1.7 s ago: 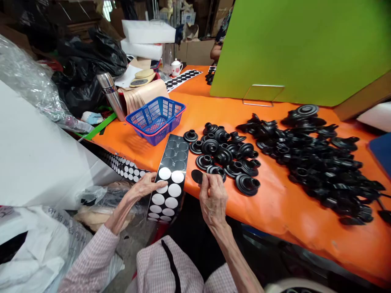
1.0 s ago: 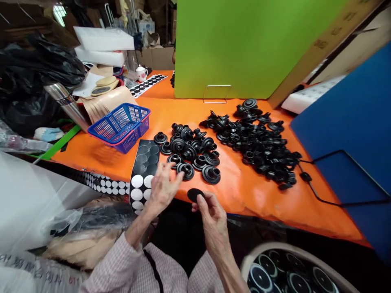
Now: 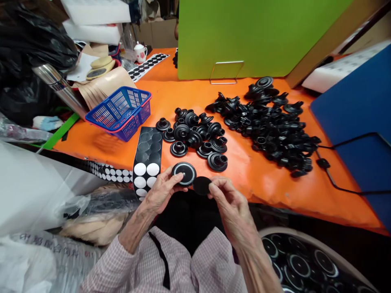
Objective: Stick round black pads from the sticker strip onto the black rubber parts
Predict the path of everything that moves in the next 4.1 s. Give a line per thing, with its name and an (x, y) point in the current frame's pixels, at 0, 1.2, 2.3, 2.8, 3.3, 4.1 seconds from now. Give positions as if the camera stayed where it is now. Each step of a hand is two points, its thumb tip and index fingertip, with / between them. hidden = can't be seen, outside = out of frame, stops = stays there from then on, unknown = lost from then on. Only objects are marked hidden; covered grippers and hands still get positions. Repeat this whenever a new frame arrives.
round black pad: (202, 186) (190, 181) (181, 181) (174, 180) hidden hidden
round black rubber part: (184, 173) (189, 180) (181, 179) (176, 178) (172, 179) (198, 162)
left hand: (187, 174)/(187, 172) (189, 182)/(192, 173) (178, 178)/(183, 169) (176, 178)/(182, 166) (170, 167)/(179, 164) (142, 164)/(134, 161)
right hand: (210, 184)/(209, 190) (199, 180)/(199, 187) (180, 182)/(180, 177) (177, 182)/(180, 174) (180, 181)/(177, 164) (177, 166)/(175, 154)

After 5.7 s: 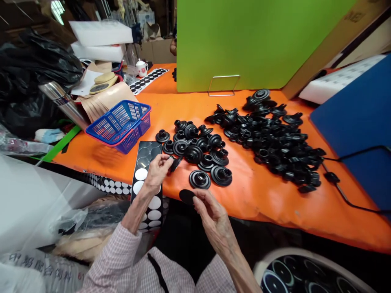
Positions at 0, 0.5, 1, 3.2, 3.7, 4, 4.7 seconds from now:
round black pad: (187, 197) (199, 187) (192, 187) (114, 126) (114, 126) hidden hidden
round black rubber part: (174, 165) (186, 179) (192, 185) (119, 135) stops
round black pad: hidden hidden hidden hidden (157, 193) (158, 193) (191, 189)
left hand: (176, 159)/(173, 156) (184, 180)/(188, 170) (190, 192)/(196, 174) unknown
right hand: (194, 198)/(189, 197) (207, 186)/(207, 192) (201, 186)/(199, 193) (136, 126)/(131, 121) (158, 186)/(156, 175) (158, 179)/(158, 175) (195, 191)/(194, 188)

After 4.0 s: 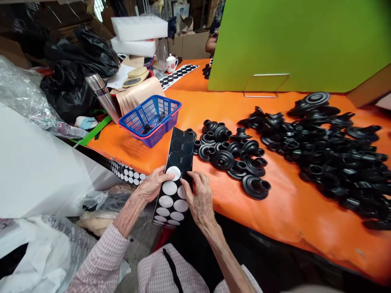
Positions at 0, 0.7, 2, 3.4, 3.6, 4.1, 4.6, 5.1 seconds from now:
round black pad: (183, 192) (223, 195) (239, 206) (231, 203) (230, 203) (233, 184) (225, 174) (234, 188)
round black rubber part: (256, 186) (256, 186) (234, 203) (230, 203) (229, 203) (233, 184) (225, 174) (233, 187)
left hand: (179, 175)/(179, 168) (218, 186)/(214, 186) (233, 213)/(238, 192) (232, 203)/(233, 193) (230, 202)/(231, 192) (166, 168)/(158, 159) (172, 164)/(167, 166) (171, 164)/(169, 164)
right hand: (184, 178)/(184, 173) (228, 197)/(225, 195) (254, 210)/(248, 216) (241, 207)/(240, 212) (236, 205)/(241, 204) (242, 182)/(247, 181) (233, 173)/(234, 167) (172, 161)/(172, 156)

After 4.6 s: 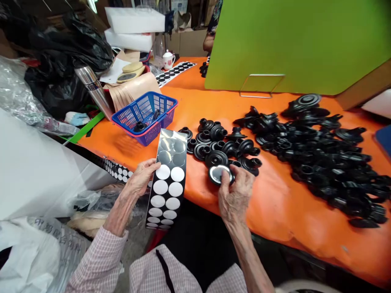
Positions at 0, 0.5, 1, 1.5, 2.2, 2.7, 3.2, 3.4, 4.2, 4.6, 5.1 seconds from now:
black sticker strip with white circles: (168, 179) (164, 181) (166, 189) (171, 180) stops
round black pad: (221, 174) (229, 189) (229, 189) (229, 189) (229, 189) (229, 189) (229, 189) (229, 189) (229, 189) hidden hidden
round black rubber part: (221, 175) (229, 188) (229, 188) (229, 188) (229, 188) (229, 188) (229, 188) (229, 188) (229, 188) (213, 172) (155, 106)
round black pad: hidden hidden (174, 170) (210, 203) (217, 197) (205, 199) (203, 198) (202, 199) (197, 195) (197, 174) (143, 105)
round black rubber part: (217, 159) (217, 159) (217, 159) (218, 168) (196, 186) (203, 198) (203, 198) (202, 198) (198, 195) (198, 174) (142, 105)
left hand: (167, 164)/(162, 166) (166, 164)/(164, 164) (181, 173)/(178, 177) (216, 168)/(221, 161) (197, 185)/(198, 178) (202, 207)/(207, 186) (202, 208)/(209, 188) (202, 202)/(209, 189) (200, 193)/(201, 185) (196, 167)/(197, 164) (142, 102)/(139, 100)
right hand: (229, 173)/(230, 167) (167, 160)/(167, 156) (180, 181)/(176, 172) (218, 202)/(215, 205) (224, 199)/(228, 193) (218, 199)/(213, 205) (215, 198)/(211, 204) (214, 199)/(212, 204) (208, 194)/(210, 195) (214, 168)/(211, 171) (164, 115)/(161, 113)

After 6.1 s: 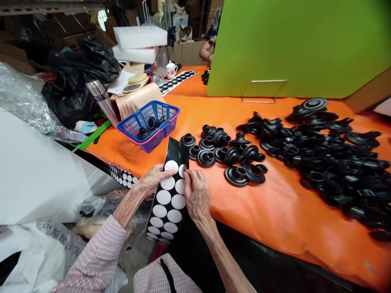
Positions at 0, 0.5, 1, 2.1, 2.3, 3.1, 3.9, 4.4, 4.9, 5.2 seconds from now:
black sticker strip with white circles: (169, 191) (175, 184) (175, 184) (175, 184) (175, 184) (175, 184) (169, 192) (166, 193) (166, 196) (172, 185)
round black pad: (183, 171) (193, 182) (234, 203) (219, 203) (220, 203) (216, 202) hidden hidden hidden hidden
round black rubber part: (206, 158) (206, 158) (214, 158) (217, 202) (217, 202) (214, 201) (222, 169) (210, 170) stops
round black pad: hidden hidden hidden hidden hidden hidden hidden (169, 168) (178, 173) (202, 176)
left hand: (178, 171)/(177, 172) (198, 184)/(193, 188) (217, 159)/(218, 155) (217, 210)/(225, 194) (220, 211)/(225, 194) (218, 203)/(221, 195) (170, 160)/(166, 159) (170, 161)/(170, 162) (179, 171)/(172, 181) (195, 165)/(192, 171)
right hand: (189, 172)/(184, 173) (201, 194)/(198, 186) (244, 204)/(241, 207) (232, 205)/(228, 210) (233, 206)/(229, 211) (227, 204)/(226, 208) (219, 178)/(221, 169) (172, 158)/(170, 155) (190, 185)/(183, 179) (209, 178)/(207, 184)

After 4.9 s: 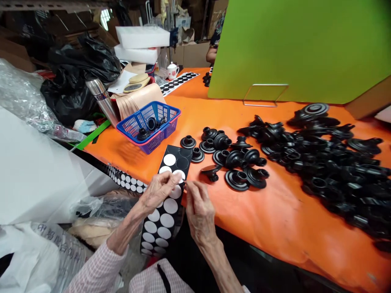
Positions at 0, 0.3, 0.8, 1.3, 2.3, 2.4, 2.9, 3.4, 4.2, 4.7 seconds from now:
black sticker strip with white circles: (165, 200) (171, 189) stops
round black pad: (178, 177) (202, 181) (225, 208) (222, 212) (209, 209) (209, 209) (205, 210) (201, 208) (201, 206) (198, 206)
round black rubber part: (196, 155) (196, 155) (195, 141) (199, 196) (207, 207) (207, 207) (204, 207) (200, 207) (200, 205) (197, 204)
left hand: (179, 174)/(172, 185) (195, 169)/(192, 175) (206, 131)/(206, 129) (200, 195)/(206, 193) (210, 219)/(216, 201) (210, 217)/(215, 201) (208, 209)/(208, 199) (203, 206)/(205, 196) (200, 215)/(204, 195) (199, 214)/(199, 193)
right hand: (190, 190)/(183, 183) (210, 183)/(207, 189) (235, 212)/(232, 213) (233, 213)/(231, 221) (221, 212)/(218, 217) (220, 212)/(217, 216) (217, 212)/(216, 217) (215, 207)/(210, 207) (212, 208)/(209, 203) (204, 214)/(203, 210)

